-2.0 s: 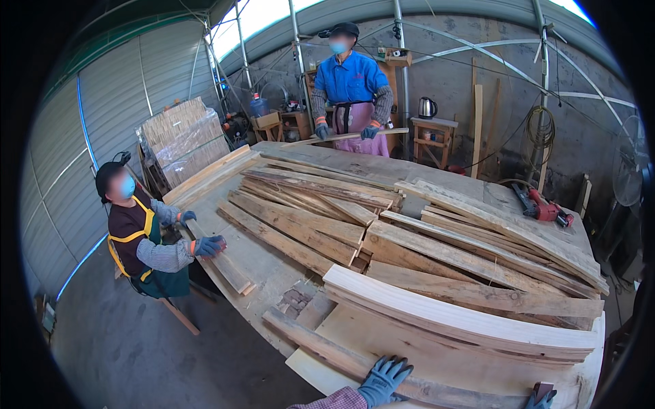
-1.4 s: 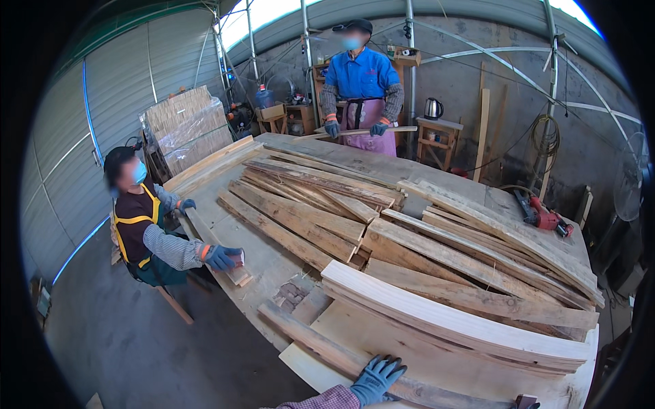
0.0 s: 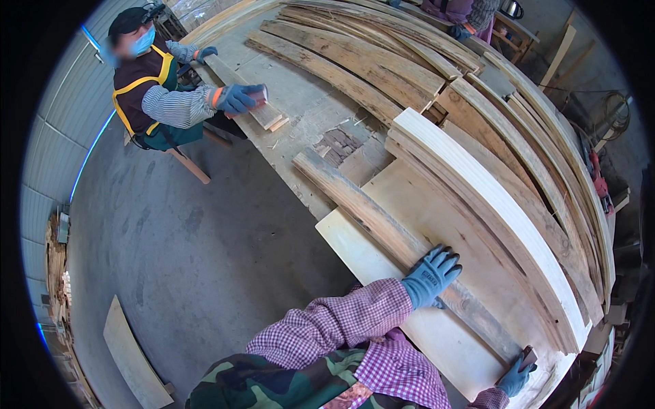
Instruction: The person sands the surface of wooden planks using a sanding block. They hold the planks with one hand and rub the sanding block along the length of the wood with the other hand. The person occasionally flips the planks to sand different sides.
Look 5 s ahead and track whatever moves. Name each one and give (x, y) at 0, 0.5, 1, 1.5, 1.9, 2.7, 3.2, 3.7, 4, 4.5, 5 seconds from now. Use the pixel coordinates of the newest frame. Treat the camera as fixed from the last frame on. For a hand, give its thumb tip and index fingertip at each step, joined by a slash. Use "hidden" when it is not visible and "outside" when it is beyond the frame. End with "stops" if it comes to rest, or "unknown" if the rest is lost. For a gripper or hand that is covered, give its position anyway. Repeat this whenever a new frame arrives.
long weathered wooden plank with a knot: (442, 284) (443, 288) (435, 279) (446, 289) (458, 293) (460, 300) (465, 306) (454, 301) stops
dark red sanding block: (527, 359) (526, 360) (514, 382) (512, 391) (502, 397) (500, 396) (501, 396) (464, 313) (528, 363) (489, 328) (523, 359)
left hand: (443, 304)/(459, 266) (440, 305)/(459, 267) (438, 303)/(459, 275) (449, 287)/(450, 286) (437, 282)/(455, 273) (439, 314)/(458, 273) (442, 315)/(469, 273) (412, 303)/(440, 250) (409, 301)/(438, 250) (411, 300)/(439, 250) (416, 286)/(438, 252)
right hand: (522, 356)/(535, 363) (521, 358)/(533, 366) (526, 377)/(528, 385) (520, 389)/(526, 393) (510, 394)/(513, 402) (510, 392)/(510, 401) (511, 393)/(511, 401) (445, 321)/(470, 307) (521, 360)/(531, 363) (474, 333)/(495, 328) (515, 354)/(524, 360)

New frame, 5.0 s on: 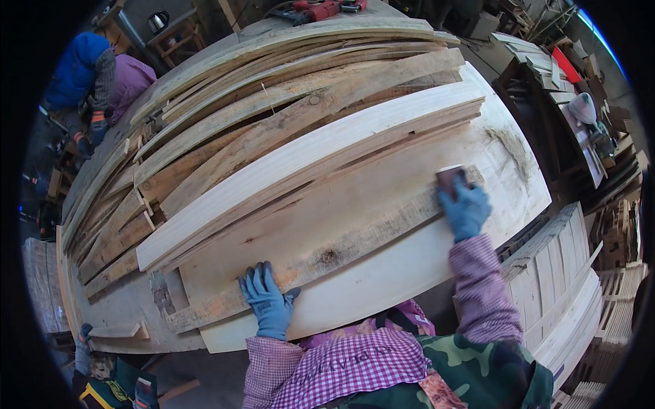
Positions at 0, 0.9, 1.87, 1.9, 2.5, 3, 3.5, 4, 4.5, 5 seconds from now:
long weathered wooden plank with a knot: (329, 258) (328, 253) (327, 254) (327, 253) (332, 248) (326, 246) (327, 249) (330, 248) (336, 245) hidden
dark red sanding block: (452, 182) (370, 221) (432, 177) (445, 170) (388, 199) (450, 157) (442, 162) (410, 188) (456, 149) (462, 152)
left hand: (297, 290)/(265, 263) (297, 286)/(267, 259) (309, 276)/(279, 254) (309, 275)/(279, 253) (311, 272)/(283, 251) (314, 269)/(284, 248) (313, 273)/(282, 252) (314, 271)/(284, 250) (316, 266)/(287, 247) unknown
right hand: (439, 192)/(455, 179) (366, 244)/(373, 217) (412, 199)/(423, 175) (421, 188)/(433, 166) (383, 216)/(394, 177) (442, 168)/(463, 152) (429, 170)/(456, 153) (401, 214)/(417, 174) (448, 158)/(467, 145) (448, 162)/(474, 145)

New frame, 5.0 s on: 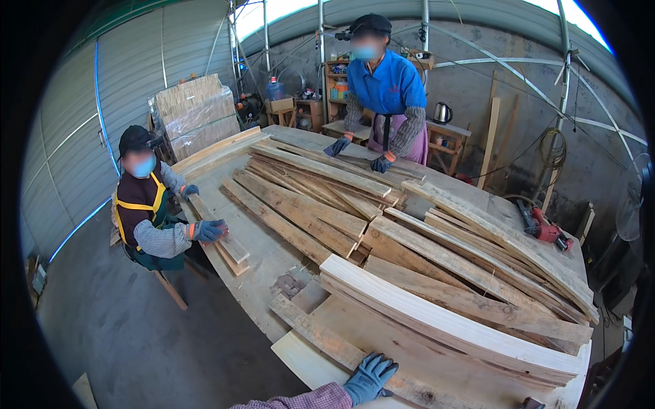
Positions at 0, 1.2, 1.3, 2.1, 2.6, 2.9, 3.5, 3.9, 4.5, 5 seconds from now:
dark red sanding block: (533, 404) (494, 405) (517, 407) (532, 406) outside outside outside outside outside outside
right hand: (521, 405)/(543, 404) outside/(508, 398) outside/(531, 403) (523, 404)/(544, 403) outside/(538, 406) outside/(532, 404) outside/(526, 406) outside (524, 407)/(539, 407) outside

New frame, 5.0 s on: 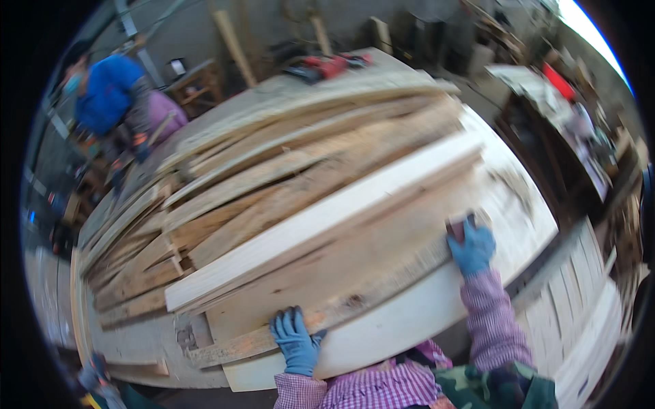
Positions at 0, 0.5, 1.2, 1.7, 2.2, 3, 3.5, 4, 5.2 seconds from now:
dark red sanding block: (461, 230) (453, 251) (489, 228) (457, 256) (484, 243) (499, 230) (485, 233) (486, 214) (488, 199)
right hand: (451, 238)/(466, 225) (444, 263)/(467, 230) (479, 237)/(501, 216) (451, 268)/(469, 235) (476, 251)/(499, 226) (492, 236)/(507, 216) (478, 243)/(494, 217) (478, 219)/(499, 203) (481, 202)/(500, 193)

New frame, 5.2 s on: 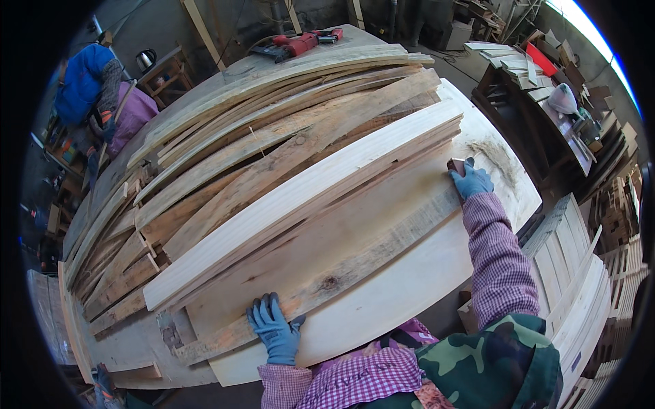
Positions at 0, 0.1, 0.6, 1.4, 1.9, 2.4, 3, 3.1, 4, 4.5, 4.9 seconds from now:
dark red sanding block: (458, 169) (454, 191) (461, 173) (465, 179) (469, 187) (436, 211) (450, 187) (462, 174) (440, 213) (460, 175) (432, 209)
right hand: (452, 173)/(471, 163) (444, 197)/(465, 177) (456, 182)/(471, 166) (461, 171)/(460, 162) (464, 181)/(464, 169) (435, 226)/(441, 195) (444, 199)/(458, 174) (457, 183)/(471, 166) (435, 227)/(452, 197) (454, 183)/(471, 168) (426, 222)/(445, 192)

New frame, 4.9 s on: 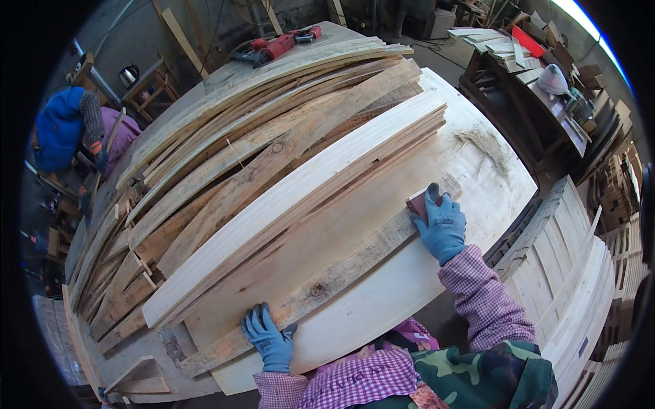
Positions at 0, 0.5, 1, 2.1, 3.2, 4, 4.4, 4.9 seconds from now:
long weathered wooden plank with a knot: (317, 291) (324, 284) (319, 288) hidden (319, 287) (320, 289) (312, 293) (334, 278)
dark red sanding block: (422, 204) (456, 172) (458, 150) hidden (352, 237) (399, 217) (272, 323) (304, 301)
left hand: (294, 326)/(263, 304) (309, 312)/(277, 293) (309, 310)/(276, 292) unknown
right hand: (417, 218)/(435, 186) (448, 181)/(450, 171) (451, 155)/(460, 151) (430, 169)/(442, 157) (364, 245)/(362, 212) (402, 231)/(396, 198) (278, 327)/(255, 301) (357, 251)/(349, 227)

